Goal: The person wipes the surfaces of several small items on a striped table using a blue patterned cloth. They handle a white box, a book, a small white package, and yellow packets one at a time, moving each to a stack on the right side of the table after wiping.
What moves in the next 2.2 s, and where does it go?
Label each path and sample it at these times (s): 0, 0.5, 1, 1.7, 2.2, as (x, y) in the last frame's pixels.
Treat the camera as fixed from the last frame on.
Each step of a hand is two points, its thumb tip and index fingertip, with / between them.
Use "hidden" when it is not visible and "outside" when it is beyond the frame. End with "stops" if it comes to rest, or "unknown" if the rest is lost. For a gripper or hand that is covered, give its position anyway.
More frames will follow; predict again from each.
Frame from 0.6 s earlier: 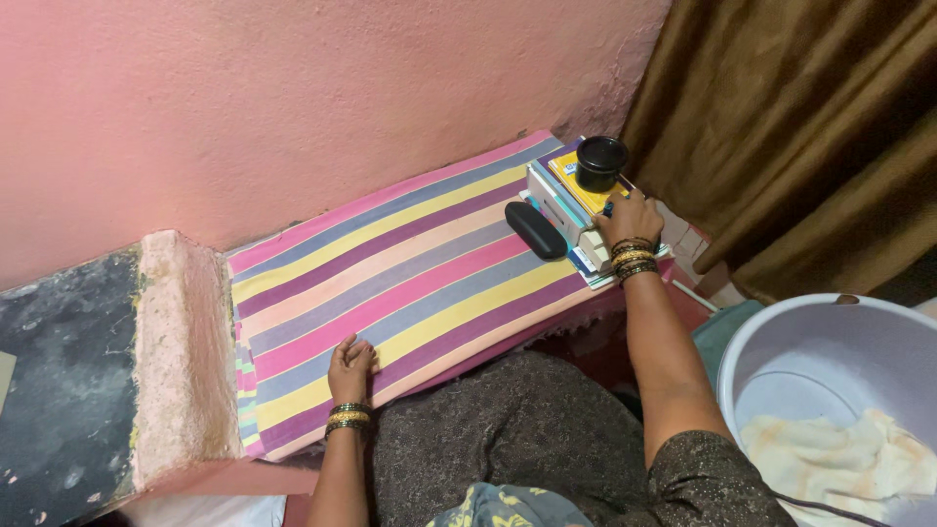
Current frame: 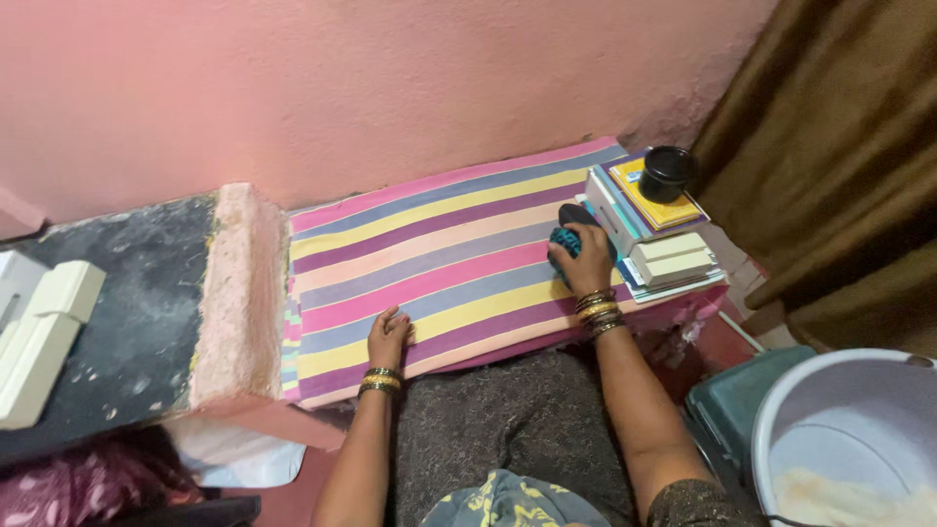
blue patterned cloth: (565, 242) (512, 282) (508, 273) stops
left hand: (405, 319)/(398, 307) (450, 353)/(450, 339) (465, 412)/(455, 400) (460, 405)/(450, 395) (455, 405)/(443, 397)
right hand: (551, 247)/(569, 228) (503, 300)/(509, 275) (505, 289)/(510, 267) stops

